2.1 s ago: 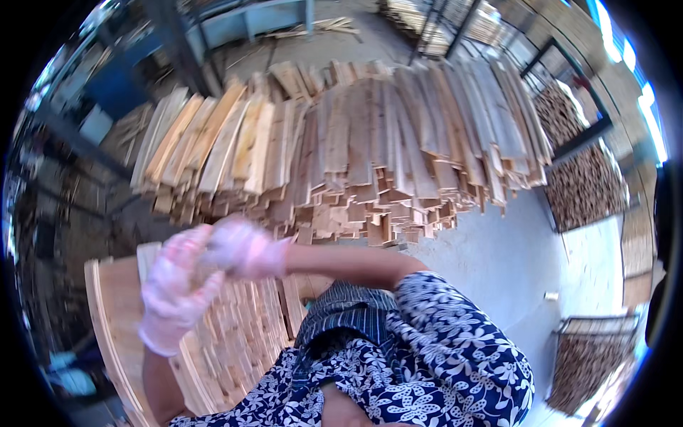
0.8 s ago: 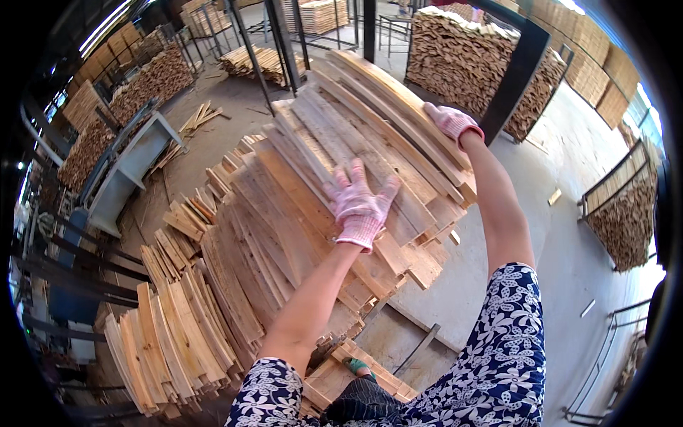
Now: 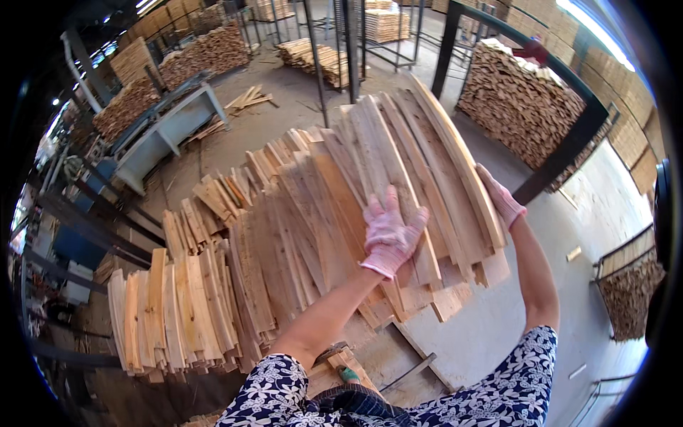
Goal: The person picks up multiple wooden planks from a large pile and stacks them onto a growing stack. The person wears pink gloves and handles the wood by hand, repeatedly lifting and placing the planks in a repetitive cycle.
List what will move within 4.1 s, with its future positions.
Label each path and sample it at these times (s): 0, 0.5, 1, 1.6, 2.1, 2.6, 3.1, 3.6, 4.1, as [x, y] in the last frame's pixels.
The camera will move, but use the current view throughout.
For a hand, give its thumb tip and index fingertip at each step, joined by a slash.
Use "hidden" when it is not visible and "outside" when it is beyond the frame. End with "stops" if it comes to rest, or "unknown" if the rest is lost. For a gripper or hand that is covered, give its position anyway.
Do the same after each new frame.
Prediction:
large bundle of wooden planks: [418, 184] [407, 233] [387, 246] [358, 320] [346, 360] [293, 386] hidden hidden hidden
left hand: [424, 216]/[386, 191] [385, 248]/[355, 217] [340, 256]/[343, 251] [313, 338]/[334, 330] [303, 364]/[315, 350] [261, 405]/[278, 391] outside outside unknown
right hand: [481, 165]/[472, 177] [452, 242]/[446, 216] [454, 234]/[455, 229] [443, 306]/[420, 300] [419, 323]/[395, 315] [351, 329]/[337, 326] outside outside unknown

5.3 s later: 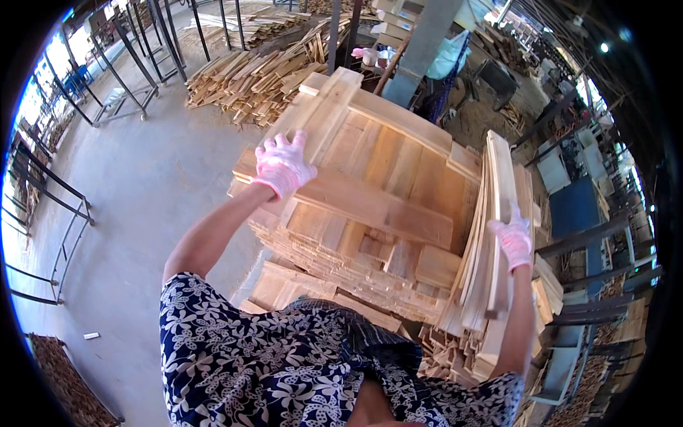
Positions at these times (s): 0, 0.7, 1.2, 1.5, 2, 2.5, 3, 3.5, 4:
large bundle of wooden planks: [493, 240] [493, 240] [493, 240] [493, 240] [506, 267] hidden hidden hidden hidden
pale wooden plank: [304, 144] [292, 141] [286, 139] [280, 124] [280, 124] [280, 124] [280, 124] [280, 124] [287, 130]
tan wooden plank: [502, 219] [390, 176] [319, 152] [310, 137] stops
light wooden planks: hidden hidden hidden hidden [473, 243] [478, 237] [362, 178] [366, 173] [340, 153]
brown wooden planks: hidden hidden hidden hidden [539, 267] [522, 258] [507, 219] [425, 196] [372, 174]
left hand: [312, 171]/[297, 134] [312, 138]/[306, 104] [301, 115]/[289, 111] [355, 129]/[354, 107] [495, 225]/[471, 204] [498, 215]/[479, 192] [380, 145]/[364, 122] [393, 170]/[381, 141] [300, 121]/[284, 122]
right hand: [488, 228]/[511, 203] [389, 158]/[414, 148] [325, 141]/[336, 130] [491, 215]/[515, 198] [537, 230]/[549, 223] [509, 236]/[527, 221] [501, 200]/[518, 182] [417, 169]/[445, 159] [377, 145]/[398, 146]

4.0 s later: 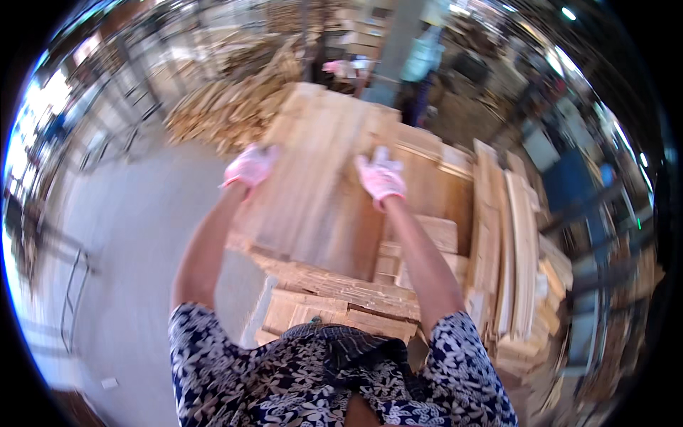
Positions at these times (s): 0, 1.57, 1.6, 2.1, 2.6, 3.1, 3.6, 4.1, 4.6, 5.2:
light tan wooden planks: hidden [408, 196] [409, 194] [414, 205] [394, 209] stops
narrow wooden planks: hidden [530, 235] [529, 234] [485, 217] [452, 211] [436, 214] [425, 221] stops
pair of pale wooden planks: hidden [509, 249] [509, 249] [509, 249] [509, 249] [509, 249] [509, 249] [497, 249] [449, 233] [316, 208]
pair of golden wooden planks: hidden hidden hidden hidden [536, 244] [536, 244] [530, 245] [543, 219] [522, 211] [440, 176]
left hand: [278, 150]/[261, 153] [436, 180]/[413, 146] [436, 180]/[413, 148] [424, 206]/[415, 177] [309, 159]/[317, 141] [242, 166]/[248, 156] [413, 207]/[415, 183] [490, 225]/[480, 226] [427, 171]/[402, 168] [337, 177]/[304, 148]
right hand: [360, 159]/[381, 155] [515, 217]/[530, 201] [514, 215]/[529, 199] [469, 166]/[479, 152] [433, 165]/[456, 152] [421, 166]/[438, 158] [505, 219]/[520, 209] [521, 173]/[527, 170] [498, 180]/[509, 167] [406, 162]/[406, 127]

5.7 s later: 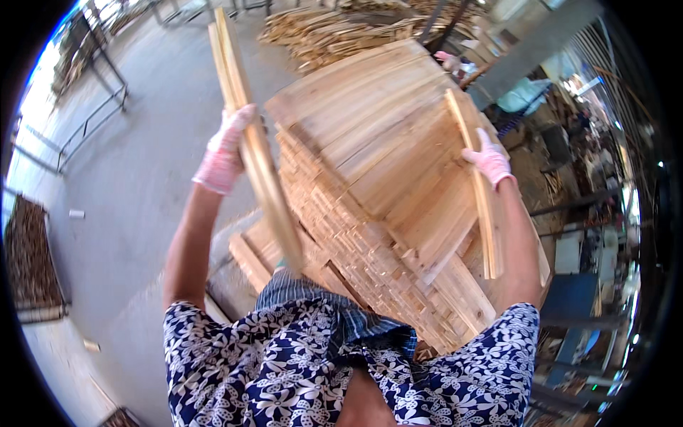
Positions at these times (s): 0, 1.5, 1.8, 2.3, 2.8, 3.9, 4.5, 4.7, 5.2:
pair of pale wooden planks: [252, 144] [302, 234] [307, 230] [331, 223] [318, 213] [329, 205] [380, 162] [387, 169] [502, 349]
pair of golden wooden planks: [477, 181] [469, 100] [455, 103] stops
left hand: [249, 110]/[258, 116] [323, 266]/[317, 231] [320, 263]/[322, 231] [347, 223]/[296, 206] [325, 197]/[274, 199] [306, 168]/[300, 163] [392, 215]/[428, 169] [385, 214]/[421, 175] [349, 184]/[394, 155]
right hand: [463, 153]/[480, 128] [451, 93]/[459, 73] [423, 96]/[438, 72] [435, 95]/[449, 67] [461, 191]/[457, 180] [394, 262]/[393, 196] [418, 241]/[426, 194] [424, 257]/[435, 213] [394, 240]/[404, 200]

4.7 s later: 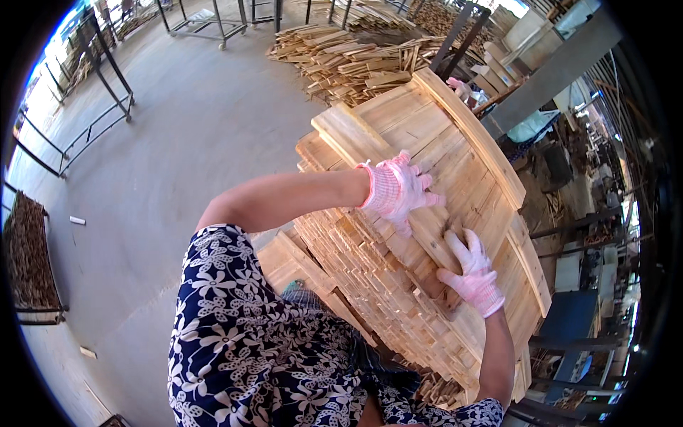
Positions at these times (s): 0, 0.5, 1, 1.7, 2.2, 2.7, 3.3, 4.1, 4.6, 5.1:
pair of pale wooden planks: [400, 192] [510, 371] stops
left hand: [405, 237]/[438, 200] [375, 208]/[418, 181] [434, 409]/[449, 406] outside outside outside outside outside/[411, 426] outside outside/[415, 423]
right hand: [440, 277]/[450, 235] [416, 262]/[427, 224] outside outside outside outside outside outside outside outside/[396, 426]

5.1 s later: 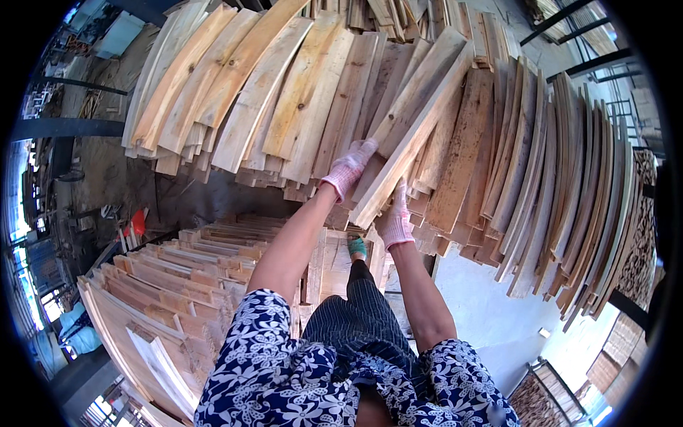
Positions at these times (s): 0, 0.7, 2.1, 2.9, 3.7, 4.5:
small bundle of wooden planks: [411, 128] [400, 165] [300, 291] [145, 359] [124, 308] [152, 336]
short and long wooden plank pair: hidden hidden hidden [161, 375] [167, 387] [180, 401]
left hand: [372, 142]/[366, 144] [361, 217]/[342, 208] [281, 340]/[270, 297] [175, 383]/[162, 370] [144, 390]/[134, 388] [198, 401]/[181, 394]
right hand: [405, 179]/[386, 178] [355, 262]/[376, 230] [349, 283]/[321, 276] [119, 357]/[112, 323] [107, 327]/[77, 282] [140, 357]/[111, 330]

